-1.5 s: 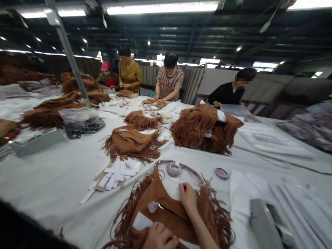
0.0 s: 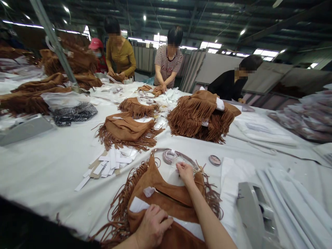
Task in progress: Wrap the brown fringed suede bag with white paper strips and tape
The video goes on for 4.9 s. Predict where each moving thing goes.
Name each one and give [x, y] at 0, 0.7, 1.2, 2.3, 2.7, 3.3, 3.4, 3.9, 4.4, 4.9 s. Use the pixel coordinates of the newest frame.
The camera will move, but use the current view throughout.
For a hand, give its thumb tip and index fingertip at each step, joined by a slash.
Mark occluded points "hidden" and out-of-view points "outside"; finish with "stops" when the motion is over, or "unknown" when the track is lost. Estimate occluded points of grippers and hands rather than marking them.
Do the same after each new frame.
brown fringed suede bag: [166, 207] [167, 213] [166, 218] [166, 213] [166, 214] [164, 221] [167, 217] [166, 225] [165, 223] [168, 226]
translucent white paper strip: [176, 176] [177, 173] [170, 215] [170, 223] [169, 220] [166, 222] [168, 219] [169, 226] [167, 225] [167, 230]
left hand: [168, 222]/[173, 219] [168, 223]/[171, 220] [163, 224]/[167, 216] [160, 240]/[169, 232] [161, 240]/[170, 229] outside/[166, 236] outside/[167, 237] outside/[169, 237] outside/[167, 236] outside/[168, 235]
right hand: [177, 163]/[176, 165] [182, 164]/[180, 166] [175, 233]/[168, 228] [166, 180]/[166, 176] [165, 178]/[164, 176] outside outside outside outside outside

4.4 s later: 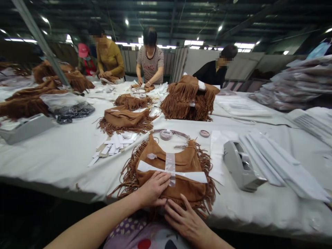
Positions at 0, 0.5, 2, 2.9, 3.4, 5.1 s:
brown fringed suede bag: [170, 174] [171, 173] [172, 172] [158, 142] [172, 174] hidden
left hand: [165, 199]/[172, 182] [166, 199]/[173, 180] [170, 182]/[167, 167] [172, 148]/[177, 139] [177, 198]/[177, 180] unknown
right hand: [176, 220]/[166, 216] [175, 209]/[167, 207] [174, 168]/[174, 174] [167, 146]/[162, 141] [174, 166]/[174, 169] [261, 168]/[259, 176]

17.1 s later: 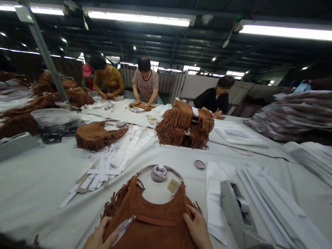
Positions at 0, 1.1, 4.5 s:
brown fringed suede bag: [153, 225] [152, 240] [162, 187]
right hand: [186, 212]/[183, 202] [196, 174]/[190, 172] unknown

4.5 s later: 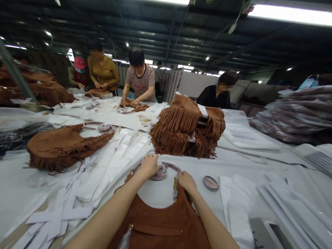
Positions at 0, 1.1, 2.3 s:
brown fringed suede bag: [158, 232] outside outside
left hand: [160, 164]/[157, 158] outside outside

